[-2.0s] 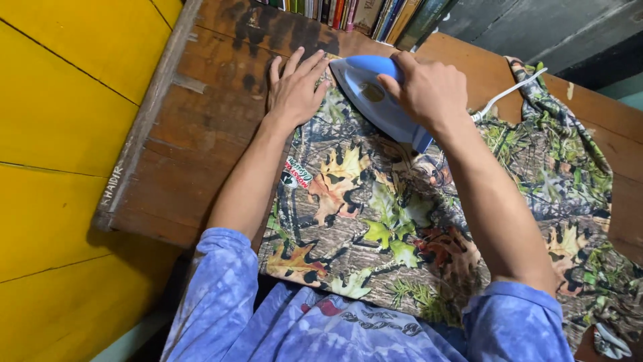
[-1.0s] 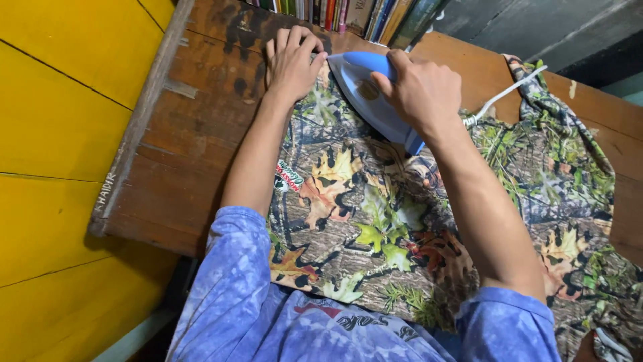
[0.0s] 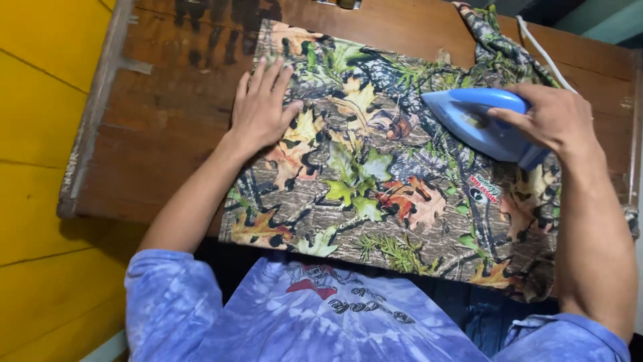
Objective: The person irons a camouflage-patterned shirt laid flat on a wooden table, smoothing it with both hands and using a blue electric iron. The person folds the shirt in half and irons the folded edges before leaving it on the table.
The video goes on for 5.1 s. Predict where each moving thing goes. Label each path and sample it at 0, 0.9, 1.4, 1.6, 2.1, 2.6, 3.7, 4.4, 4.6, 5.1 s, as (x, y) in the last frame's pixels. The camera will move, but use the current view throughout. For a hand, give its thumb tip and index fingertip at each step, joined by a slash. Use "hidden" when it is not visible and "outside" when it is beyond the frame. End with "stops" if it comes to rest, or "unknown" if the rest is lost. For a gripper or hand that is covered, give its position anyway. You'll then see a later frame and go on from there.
blue electric iron: (484, 122) (356, 105) (421, 136) (352, 127) (385, 148) (403, 161) (538, 153) (509, 118) (549, 130) (485, 100)
left hand: (299, 99)/(290, 67) (270, 112)/(267, 97) (265, 109)/(264, 95) (252, 106)/(263, 89) (251, 105)/(265, 88) (254, 105)/(265, 88) (260, 101)/(274, 81) (407, 91)/(403, 61) (408, 90)/(403, 61) (400, 86)/(399, 61)
right hand: (489, 112)/(499, 88) (351, 92)/(370, 77) (426, 133)/(430, 108) (347, 123)/(357, 101) (389, 143)/(396, 120) (409, 160)/(411, 134) (549, 142)/(561, 132) (512, 98)/(528, 107) (555, 106)/(575, 120) (490, 70)/(510, 82)

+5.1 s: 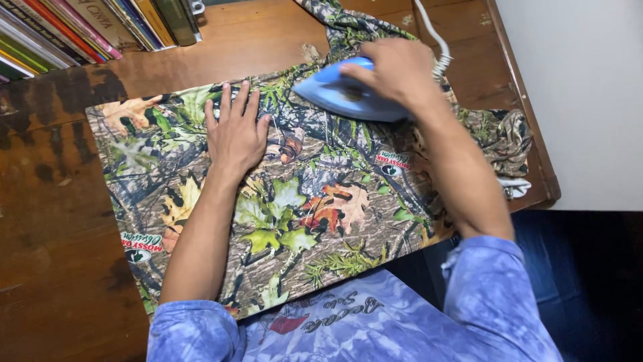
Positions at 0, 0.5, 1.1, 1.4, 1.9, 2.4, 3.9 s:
blue electric iron: (352, 92) (364, 82) (383, 89) (283, 107) (240, 106) (352, 93) (394, 107)
left hand: (269, 114)/(257, 88) (270, 114)/(252, 86) (220, 124)/(203, 98) (153, 140)/(135, 116) (148, 141)/(125, 113) (148, 140)/(125, 112) (203, 153)/(179, 124)
right hand: (338, 66)/(365, 64) (352, 57)/(385, 62) (371, 66)/(398, 64) (257, 87)/(288, 75) (199, 92)/(244, 78) (332, 62)/(368, 64) (376, 90)/(392, 76)

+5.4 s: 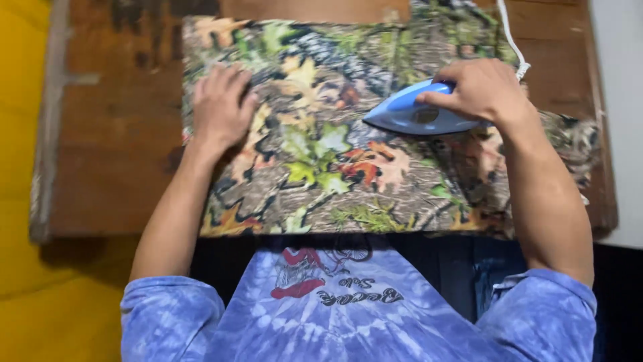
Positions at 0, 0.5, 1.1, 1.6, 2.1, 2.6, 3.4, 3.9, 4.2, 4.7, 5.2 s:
blue electric iron: (426, 110) (274, 130) (388, 147) (289, 156) (323, 166) (348, 147) (299, 98) (293, 80) (262, 44) (326, 60) (458, 79)
left hand: (254, 97)/(250, 74) (211, 156)/(194, 128) (208, 157)/(209, 135) (205, 156)/(197, 152) (200, 157)/(194, 157) (227, 132)/(225, 104) (226, 105)/(222, 87) (231, 43)/(210, 12) (225, 43)/(202, 10) (234, 41)/(204, 10) (237, 40)/(206, 6)
right hand: (418, 98)/(441, 87) (239, 119)/(277, 99) (389, 136)/(387, 112) (269, 140)/(291, 128) (311, 153)/(328, 139) (341, 129)/(355, 109) (279, 72)/(309, 64) (275, 57)/(305, 44) (240, 14)/(273, 6) (317, 37)/(340, 23) (457, 62)/(472, 41)

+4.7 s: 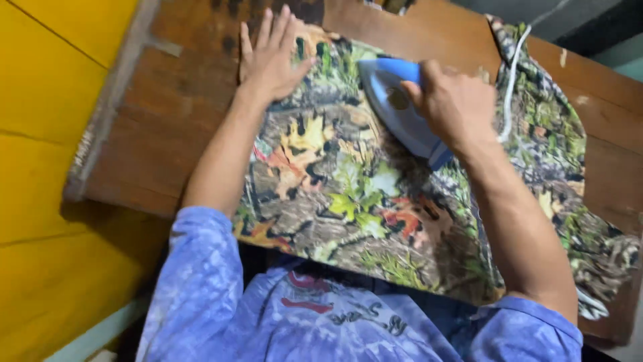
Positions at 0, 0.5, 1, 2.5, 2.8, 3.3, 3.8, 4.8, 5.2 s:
blue electric iron: (405, 106) (525, 164) (470, 112) (574, 170) (528, 165) (506, 183) (475, 195) (462, 215) (346, 197)
left hand: (319, 56)/(298, 13) (322, 55)/(302, 12) (415, 103)/(414, 69) (424, 103)/(415, 66) (426, 106)/(416, 67) (426, 107)/(416, 69) (423, 106)/(421, 70) (382, 154)/(389, 134) (283, 164)/(287, 137)
right hand: (406, 82)/(432, 74) (533, 149)/(552, 131) (485, 81)/(498, 77) (599, 148)/(592, 149) (543, 147)/(548, 157) (518, 170)/(529, 163) (480, 186)/(496, 183) (468, 196)/(494, 200) (328, 172)/(367, 176)

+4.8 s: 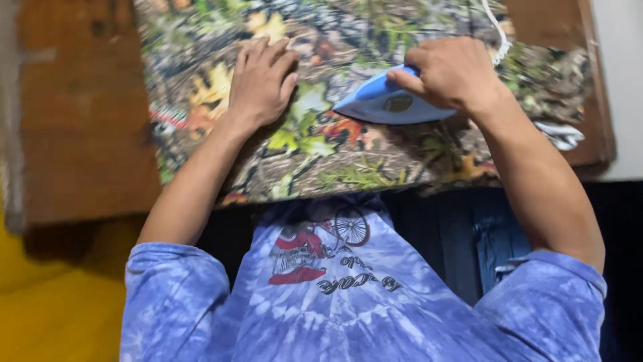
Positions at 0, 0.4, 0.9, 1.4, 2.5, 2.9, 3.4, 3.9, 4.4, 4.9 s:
blue electric iron: (397, 99) (270, 125) (362, 109) (360, 99) (376, 98) (455, 108) (387, 119) (232, 131) (368, 142) (274, 145)
left hand: (295, 75)/(295, 54) (203, 125)/(197, 98) (207, 130)/(197, 103) (207, 124)/(198, 99) (209, 130)/(199, 103) (208, 131)/(197, 102) (200, 132)/(193, 107) (175, 144)/(162, 124) (178, 143)/(177, 127) (172, 143)/(167, 121)
right hand: (390, 74)/(419, 69) (236, 106)/(281, 96) (346, 88)/(381, 88) (352, 75)/(379, 76) (381, 65)/(420, 70) (473, 74)/(500, 83) (398, 95)/(430, 93) (218, 116)/(240, 92) (385, 134)/(383, 109) (267, 134)/(288, 112)

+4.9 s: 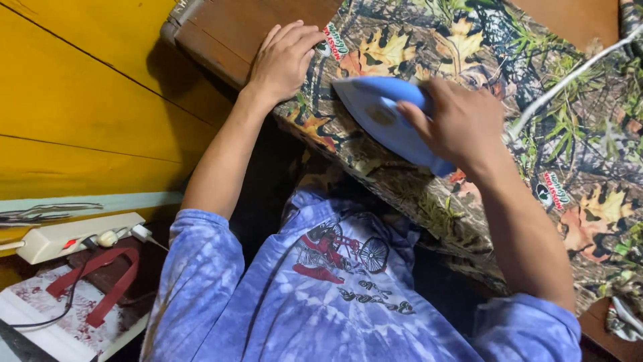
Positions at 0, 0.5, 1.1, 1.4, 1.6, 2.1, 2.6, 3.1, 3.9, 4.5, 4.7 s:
blue electric iron: (394, 119) (406, 139) (432, 170) (368, 111) (358, 104) (450, 215) (371, 134) (406, 158) (564, 227) (517, 131) (553, 158)
left hand: (311, 55)/(323, 36) (313, 52)/(321, 35) (314, 74)/(318, 49) (298, 75)/(301, 57) (297, 74)/(298, 54) (295, 74)/(297, 56) (294, 72)/(298, 60) (299, 67)/(312, 46) (441, 154)/(473, 126) (454, 68)/(463, 35) (453, 69)/(463, 37)
right hand: (400, 105)/(426, 103) (420, 130)/(435, 120) (451, 167)/(467, 152) (371, 92)/(398, 90) (360, 85)/(384, 79) (473, 220)/(485, 200) (377, 122)/(395, 109) (413, 152)/(437, 146) (600, 228)/(615, 257) (540, 113)/(552, 138) (591, 143)/(596, 178)

